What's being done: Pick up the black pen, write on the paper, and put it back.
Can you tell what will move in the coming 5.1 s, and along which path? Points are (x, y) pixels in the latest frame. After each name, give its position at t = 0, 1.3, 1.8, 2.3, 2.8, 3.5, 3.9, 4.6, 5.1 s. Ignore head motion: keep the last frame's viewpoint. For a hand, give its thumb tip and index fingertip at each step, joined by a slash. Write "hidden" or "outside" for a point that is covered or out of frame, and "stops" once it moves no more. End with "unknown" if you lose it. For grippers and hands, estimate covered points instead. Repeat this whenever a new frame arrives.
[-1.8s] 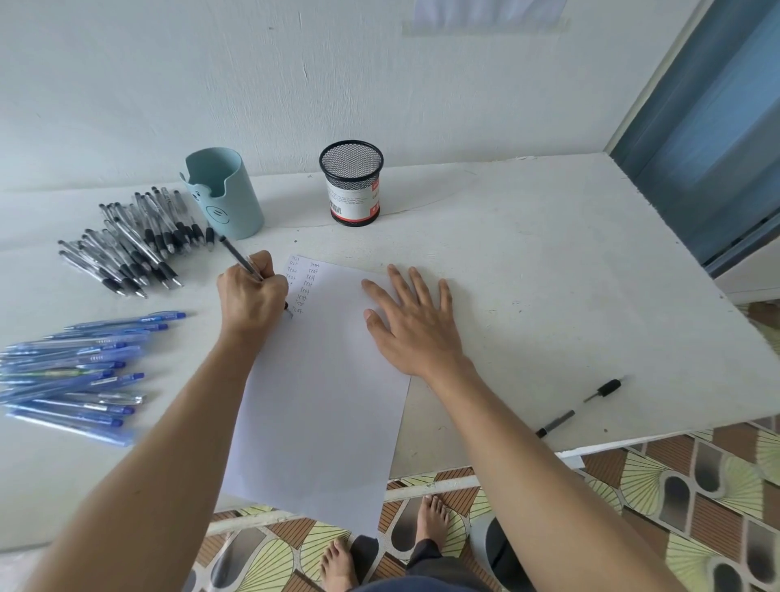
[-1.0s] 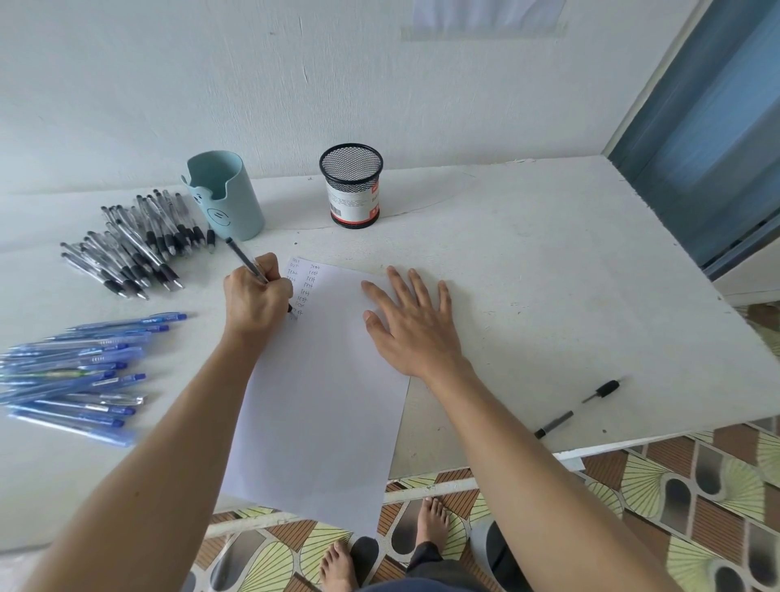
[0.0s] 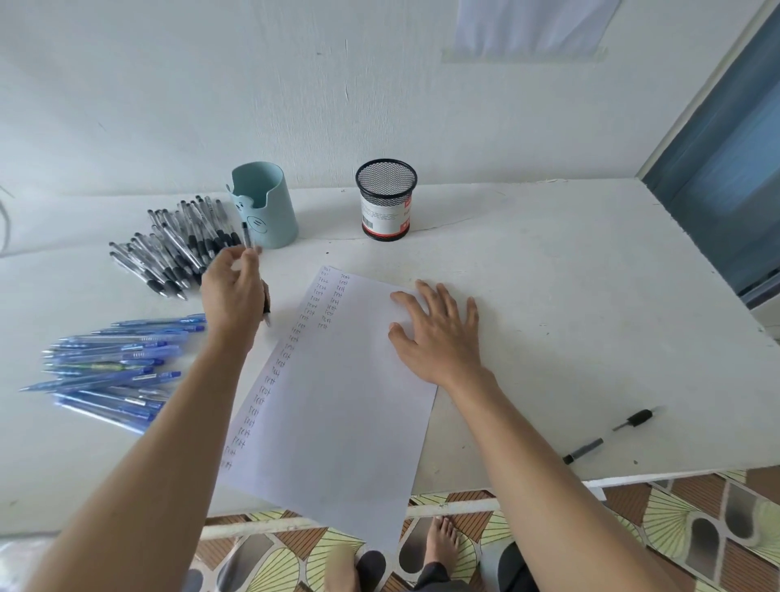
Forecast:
black pen with clear barrel: (613, 433) (613, 433) (613, 433) (567, 391) (410, 341) (404, 342) (358, 280) (262, 288) (248, 292)
left hand: (249, 252)/(261, 258) (385, 314)/(375, 286) (382, 313)/(373, 287) (382, 312)/(374, 287) (366, 309)/(361, 290) (423, 343)/(388, 331) (359, 293)/(371, 293) (258, 254)/(304, 273) (282, 304)/(266, 307)
right hand: (396, 322)/(395, 292) (412, 313)/(401, 299) (569, 460)/(536, 396) (531, 397)/(529, 391) (400, 304)/(408, 295) (446, 315)/(429, 291) (430, 316)/(429, 291) (377, 322)/(382, 286) (377, 321)/(381, 285)

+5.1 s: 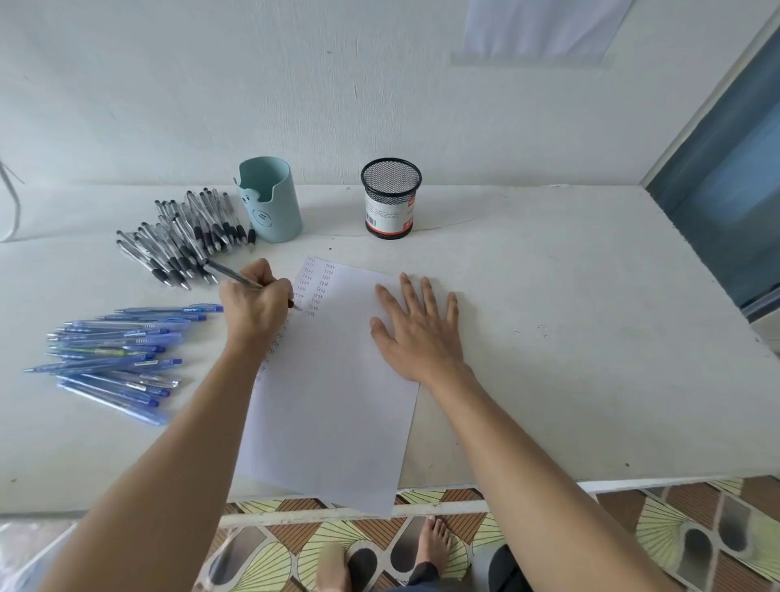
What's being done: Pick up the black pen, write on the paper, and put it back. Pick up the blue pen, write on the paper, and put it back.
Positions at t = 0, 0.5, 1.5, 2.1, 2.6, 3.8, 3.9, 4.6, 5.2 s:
black pen with clear barrel: (250, 283) (267, 282) (275, 286) (264, 276) (271, 288) (196, 248) hidden hidden hidden
blue retractable pen: (172, 309) (172, 309) (172, 309) (172, 309) (172, 309) (172, 309) (181, 306) (250, 288) (262, 303)
left hand: (284, 296)/(267, 299) (283, 302)/(272, 299) (292, 302)/(276, 301) (274, 253)/(267, 260) (269, 261)/(278, 277) (198, 237)/(196, 238) (216, 266)/(217, 273) (269, 280)/(263, 268) (227, 246)/(261, 277)

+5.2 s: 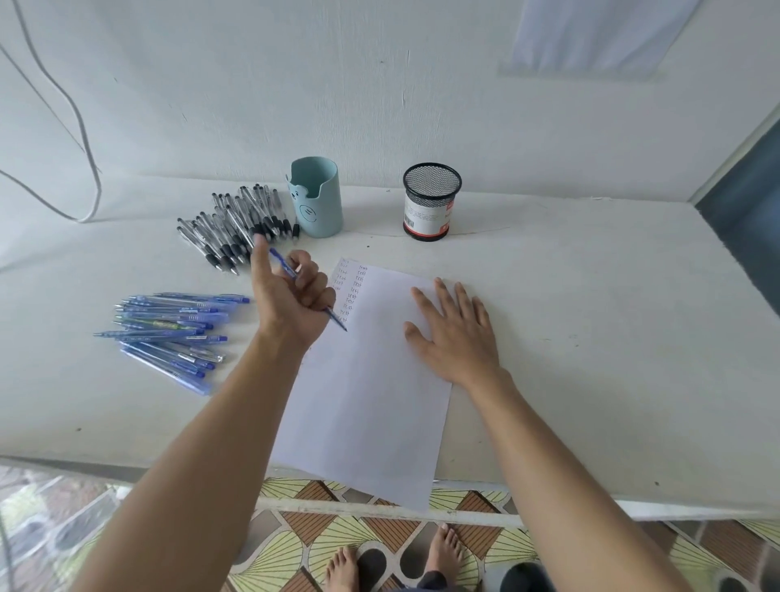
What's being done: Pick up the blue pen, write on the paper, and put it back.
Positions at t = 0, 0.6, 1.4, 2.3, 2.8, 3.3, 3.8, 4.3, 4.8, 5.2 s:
blue retractable pen: (306, 288) (308, 286) (309, 287) (315, 289) (320, 284) (332, 291) (401, 304) (411, 308) (498, 241) (478, 229)
left hand: (278, 235)/(305, 265) (340, 287)/(331, 289) (320, 306)/(307, 301) (326, 305)/(311, 301) (314, 247)/(335, 272) (341, 264)/(338, 291) (403, 300)/(402, 283) (357, 284)/(349, 260) stops
right hand: (410, 323)/(419, 285) (407, 323)/(416, 286) (409, 322)/(418, 285) (409, 323)/(419, 285) (409, 322)/(418, 284) (416, 319)/(427, 283) (458, 313)/(451, 281) (407, 294)/(428, 296) (498, 250)/(492, 245) (482, 233)/(475, 235)

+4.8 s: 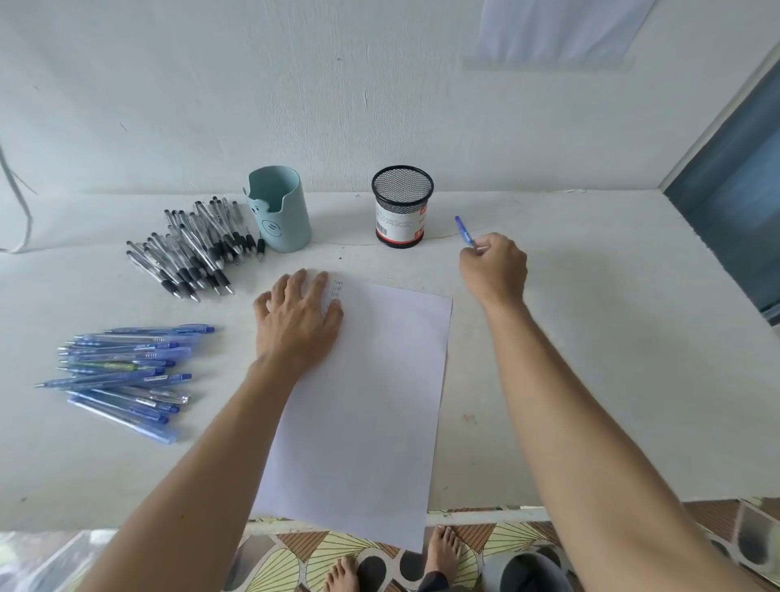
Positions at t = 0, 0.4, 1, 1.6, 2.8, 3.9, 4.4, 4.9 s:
blue retractable pen: (475, 247) (454, 233) stops
blue retractable pen: (161, 330) (161, 330) (161, 330) (198, 311) (275, 324) (267, 326) (275, 328) (280, 320)
left hand: (333, 300)/(322, 275) (333, 301)/(321, 277) (298, 294)/(296, 274) (223, 312)/(219, 301) (314, 317)/(300, 317) (287, 339)/(270, 337) (293, 342)/(278, 338) (284, 283)/(286, 292)
right hand: (476, 254)/(470, 249) (458, 236)/(451, 238) (383, 308)/(382, 299) (377, 335)/(377, 308) stops

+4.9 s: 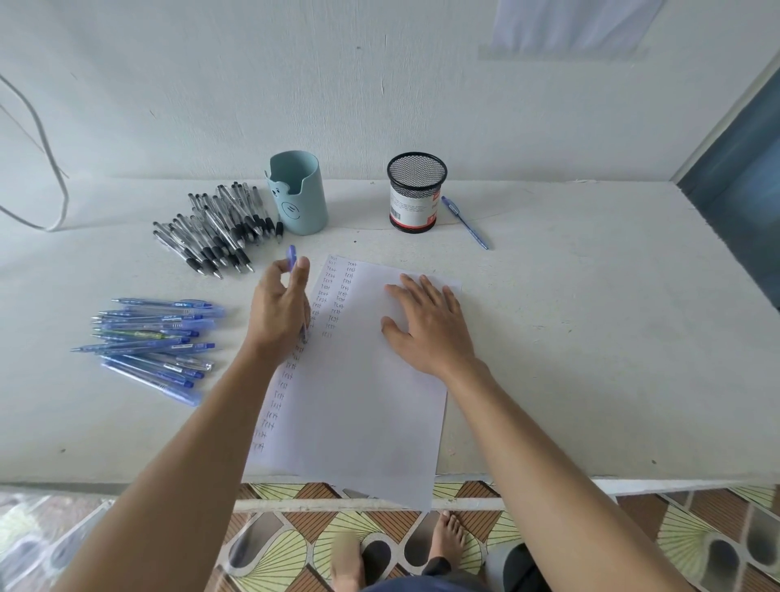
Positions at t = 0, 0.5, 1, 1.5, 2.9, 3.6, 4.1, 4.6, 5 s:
blue retractable pen: (299, 295) (320, 299) (384, 310) (457, 226) stops
blue retractable pen: (163, 303) (163, 303) (163, 303) (163, 303) (163, 303) (163, 303) (174, 303) (213, 293) (213, 293)
light blue stick pen: hidden (175, 311) (175, 311) (175, 311) (175, 311) (195, 312) (210, 312) (280, 289) (330, 278)
translucent blue pen cap: hidden hidden hidden hidden hidden hidden (241, 308) (301, 266) (341, 278)
left hand: (303, 260)/(304, 270) (327, 267)/(332, 295) (390, 279)/(372, 287) (342, 279)/(340, 256) (342, 279)/(336, 257) (219, 304)/(202, 296) (225, 313)/(231, 296) (301, 281)/(300, 258) (365, 300)/(357, 288)
right hand: (387, 317)/(390, 284) (427, 305)/(424, 283) (437, 304)/(426, 278) (380, 304)/(401, 301) (426, 262)/(423, 251) (392, 307)/(399, 279) stops

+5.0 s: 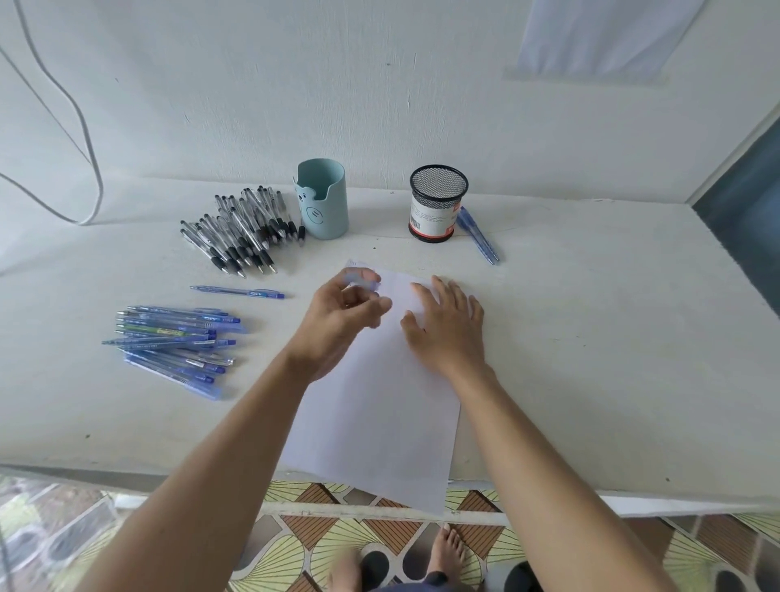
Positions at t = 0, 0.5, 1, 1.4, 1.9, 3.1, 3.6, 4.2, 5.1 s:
light blue stick pen: (356, 281) (350, 298) (360, 298) (327, 286) (291, 287) (306, 311) (312, 314) (306, 311) (356, 298)
translucent blue pen cap: (366, 282) (392, 311) (397, 318) (412, 319) (445, 310) (443, 312) (443, 312) (443, 312) (437, 304)
left hand: (387, 304)/(379, 292) (380, 281)/(364, 309) (373, 286)/(374, 308) (344, 283)/(348, 294) (318, 277)/(316, 281) (320, 324)/(307, 323) (326, 324)/(312, 323) (323, 322)/(312, 322) (361, 300)/(358, 302)
right hand: (411, 312)/(416, 282) (387, 324)/(391, 299) (386, 314)/(393, 323) (403, 316)/(411, 328) (447, 308)/(442, 305) (385, 347)/(382, 309) (385, 348)/(381, 309) (384, 349)/(380, 310) (434, 309)/(433, 302)

